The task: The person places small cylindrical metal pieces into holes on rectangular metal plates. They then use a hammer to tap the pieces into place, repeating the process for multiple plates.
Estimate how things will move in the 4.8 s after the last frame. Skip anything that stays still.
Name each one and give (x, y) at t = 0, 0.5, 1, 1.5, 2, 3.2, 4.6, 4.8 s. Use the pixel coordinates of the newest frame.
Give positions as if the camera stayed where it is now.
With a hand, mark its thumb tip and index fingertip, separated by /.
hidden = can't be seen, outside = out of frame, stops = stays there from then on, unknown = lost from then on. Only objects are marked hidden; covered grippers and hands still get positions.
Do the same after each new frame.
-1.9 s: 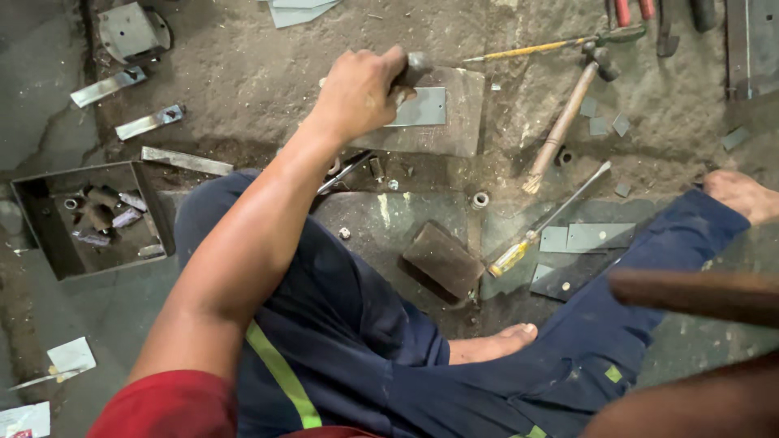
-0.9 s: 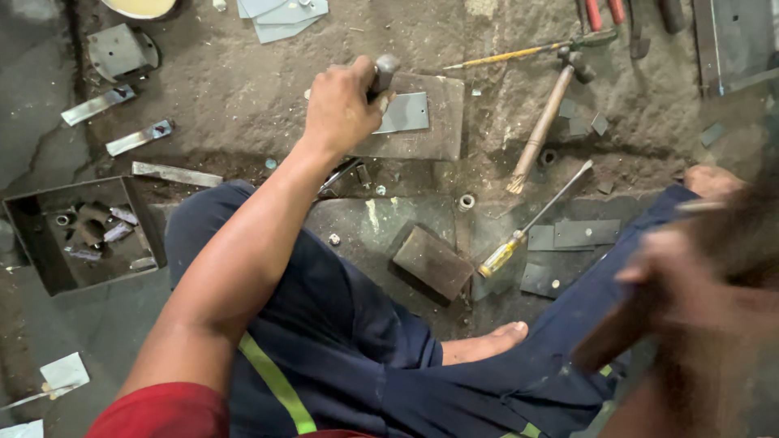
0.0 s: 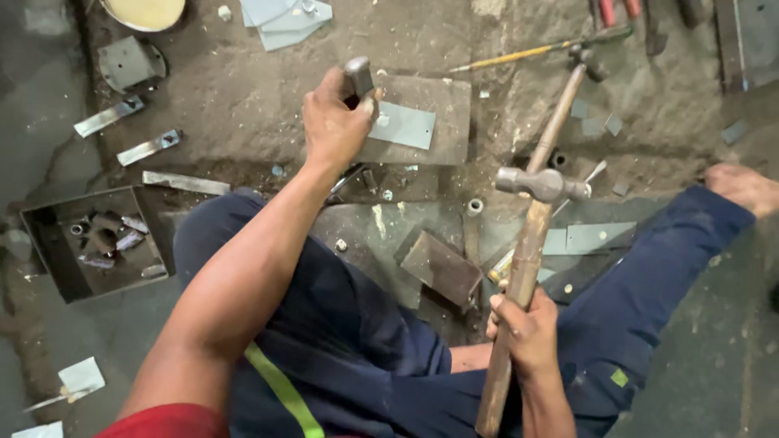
ball-peen hammer with thick wooden handle: (526, 265) (713, 244) (485, 218) (523, 255) (737, 250) (697, 312) (681, 195) (496, 211)
steel chisel punch: (358, 80) (365, 95) (355, 100) (362, 83) (377, 84) (377, 86) (387, 93) (361, 93)
left hand: (376, 83)/(360, 77) (380, 103)/(359, 103) (366, 103)/(349, 94) (375, 99)/(353, 91) (383, 100)/(364, 94) (383, 104)/(365, 94) (386, 111)/(373, 100) (373, 96)/(357, 86)
right hand: (497, 297)/(501, 284) (615, 262)/(631, 239) (468, 255)/(486, 229) (493, 296)/(498, 288) (540, 205)/(561, 179) (609, 287)/(624, 276) (492, 198)/(510, 185) (471, 251)/(481, 241)

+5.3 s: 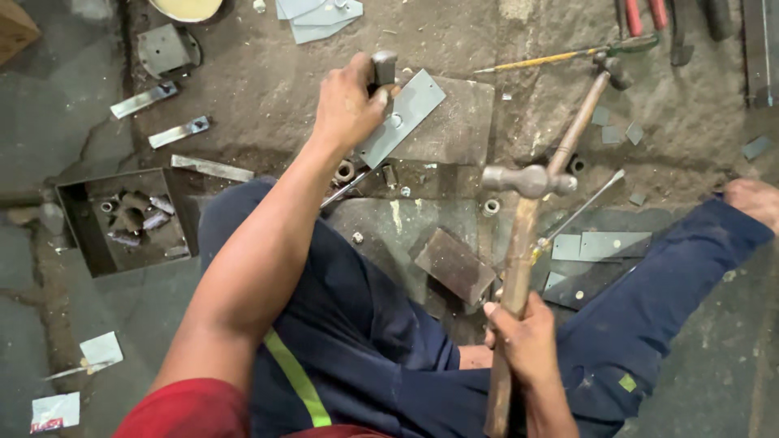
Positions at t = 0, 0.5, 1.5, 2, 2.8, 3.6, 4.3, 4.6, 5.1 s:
ball-peen hammer with thick wooden handle: (520, 262) (673, 280) (494, 265) (592, 238) (513, 219) (529, 235) (482, 192) (511, 244) (529, 227)
steel chisel punch: (382, 72) (394, 94) (375, 91) (380, 88) (364, 67) (378, 77) (391, 95) (355, 77) (372, 90)
left hand: (391, 89)/(373, 77) (401, 106)/(386, 95) (391, 92)/(383, 84) (401, 99)/(385, 91) (376, 83)/(360, 79) (388, 90)/(368, 82) (393, 113)/(378, 101) (370, 81)/(349, 77) (389, 86)/(381, 80)
right hand: (490, 307)/(499, 300) (584, 234)/(604, 223) (468, 310)/(477, 297) (545, 299)/(556, 289) (483, 265)/(493, 264) (493, 285)/(503, 278) (458, 240)/(476, 235) (477, 281)/(488, 277) (491, 278)/(505, 277)

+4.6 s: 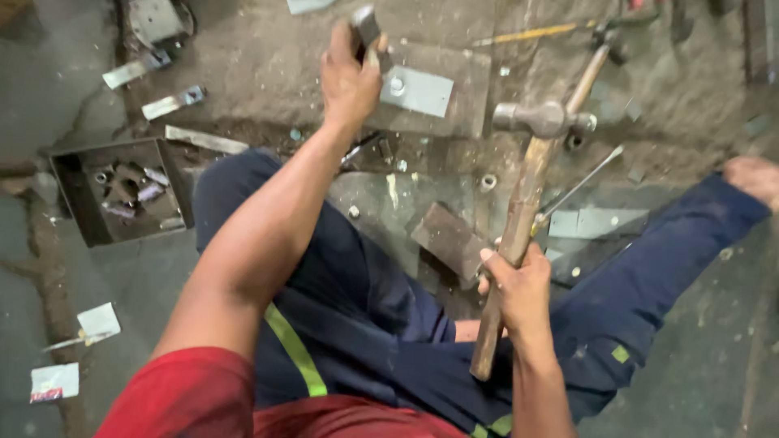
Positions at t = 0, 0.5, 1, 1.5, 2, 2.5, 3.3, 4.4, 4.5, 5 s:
ball-peen hammer with thick wooden handle: (521, 213) (541, 196) (520, 158) (529, 209) (523, 214) (549, 201) (544, 194) (498, 204) (479, 189) (443, 219)
rectangular metal plate with centre hole: (402, 88) (402, 88) (402, 88) (402, 88) (402, 88) (402, 88) (402, 88) (402, 88) (402, 88) (421, 70)
steel chisel punch: (366, 33) (382, 48) (412, 60) (378, 43) (384, 40) (384, 40) (374, 33) (359, 18) (368, 23) (385, 17)
left hand: (382, 38)/(360, 33) (401, 44)/(393, 38) (413, 68)/(403, 55) (390, 43)/(374, 34) (394, 43)/(380, 37) (398, 44)/(381, 31) (393, 37)/(371, 31) (383, 27)/outside (387, 44)/(365, 14) (400, 34)/(389, 13)
right hand: (484, 250)/(496, 246) (499, 246)/(513, 246) (483, 187)/(506, 174) (490, 256)/(500, 252) (483, 265)/(492, 258) (509, 261)/(520, 254) (502, 246)/(510, 245) (469, 231)/(478, 226) (452, 227)/(463, 226) (422, 257)/(430, 247)

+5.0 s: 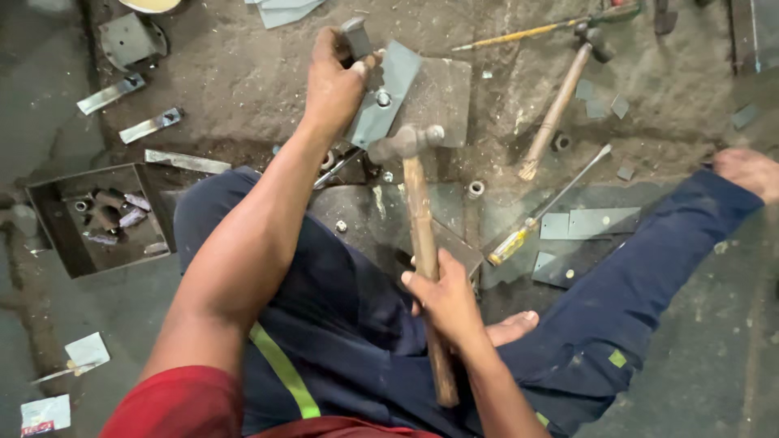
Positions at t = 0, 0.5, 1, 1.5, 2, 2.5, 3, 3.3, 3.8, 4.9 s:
ball-peen hammer with thick wooden handle: (424, 237) (470, 246) (565, 197) (512, 208) (481, 274) (489, 287) (482, 284) (486, 273) stops
rectangular metal plate with centre hole: (383, 97) (384, 102) (390, 96) (390, 96) (390, 96) (364, 101) (336, 96) (403, 136) (456, 225) (474, 234)
steel chisel punch: (355, 41) (382, 54) (404, 67) (375, 36) (382, 157) (372, 217) stops
left hand: (368, 59)/(356, 39) (380, 70)/(370, 45) (384, 82)/(391, 56) (375, 72)/(369, 40) (404, 183)/(381, 143) (358, 133)/(345, 121) (313, 102)/(312, 92) (383, 142)/(368, 132) (456, 232)/(438, 206) (468, 223)/(468, 237)
right hand: (406, 275)/(415, 265) (447, 290)/(454, 276) (523, 269)/(531, 257) (479, 254)/(486, 255) (462, 294)/(461, 286) (467, 297)/(466, 289) (465, 293)/(464, 283) (504, 249)/(507, 239) (498, 235)/(492, 220) (481, 244)/(482, 239)

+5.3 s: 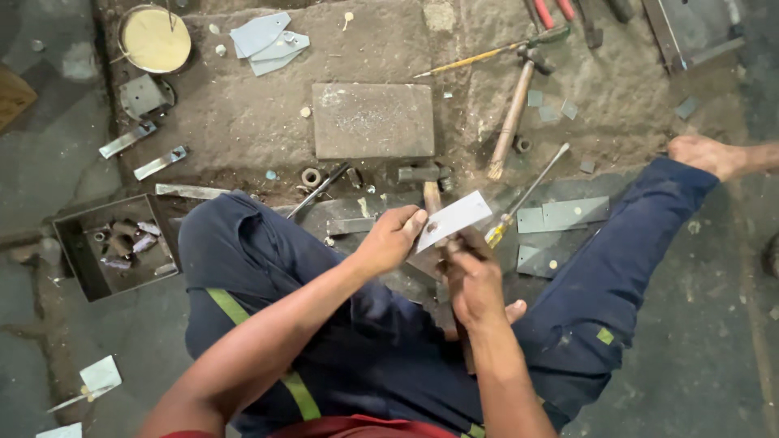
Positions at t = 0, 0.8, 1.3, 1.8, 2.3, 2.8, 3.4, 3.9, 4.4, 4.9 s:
ball-peen hammer with thick wooden handle: (438, 252) (438, 252) (438, 252) (424, 253) (384, 165) (342, 155) (354, 146) (348, 146) (346, 174) (404, 204)
rectangular metal plate with centre hole: (435, 226) (435, 228) (431, 217) (319, 103) (323, 103) (331, 122) (332, 116) (329, 117) (324, 126) (330, 120)
left hand: (425, 213)/(421, 230) (422, 217)/(432, 232) (414, 202)/(405, 218) (300, 112)/(289, 103) (300, 114)/(281, 109) (299, 122)/(293, 120) (301, 123)/(290, 119) (302, 124)/(290, 121) (297, 124)/(285, 124) (306, 119)/(282, 118)
right hand: (455, 246)/(452, 227) (437, 233)/(437, 225) (438, 240)/(437, 240) (414, 273)/(420, 255) (377, 207)/(399, 152) (354, 192)/(358, 143) (358, 190)/(364, 145) (356, 183)/(362, 134) (356, 209)/(356, 160) (395, 238)/(414, 191)

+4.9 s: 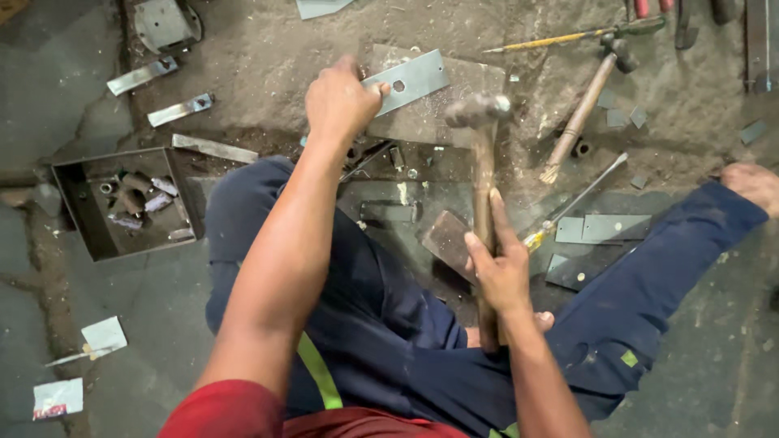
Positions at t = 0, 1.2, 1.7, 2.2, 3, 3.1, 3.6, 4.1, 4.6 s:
ball-peen hammer with thick wooden handle: (484, 201) (452, 145) (447, 149) (464, 154) (465, 143) (459, 148) (448, 140) (489, 156) (516, 184)
rectangular metal plate with centre hole: (399, 85) (395, 85) (401, 82) (396, 88) (409, 84) (410, 84) (407, 83) (357, 35) (429, 74)
left hand: (385, 84)/(355, 78) (378, 94)/(359, 89) (376, 91)/(361, 89) (377, 93)/(362, 87) (386, 81)/(364, 74) (386, 82)/(363, 78) (386, 79)/(361, 76) (363, 24)/(354, 18) (420, 133)/(409, 90)
right hand: (469, 235)/(498, 188) (449, 179)/(464, 128) (438, 192)/(450, 142) (455, 191)/(475, 141) (456, 188)/(475, 140) (447, 192)/(463, 145) (441, 192)/(456, 146) (471, 210)/(500, 163) (496, 229)/(530, 184)

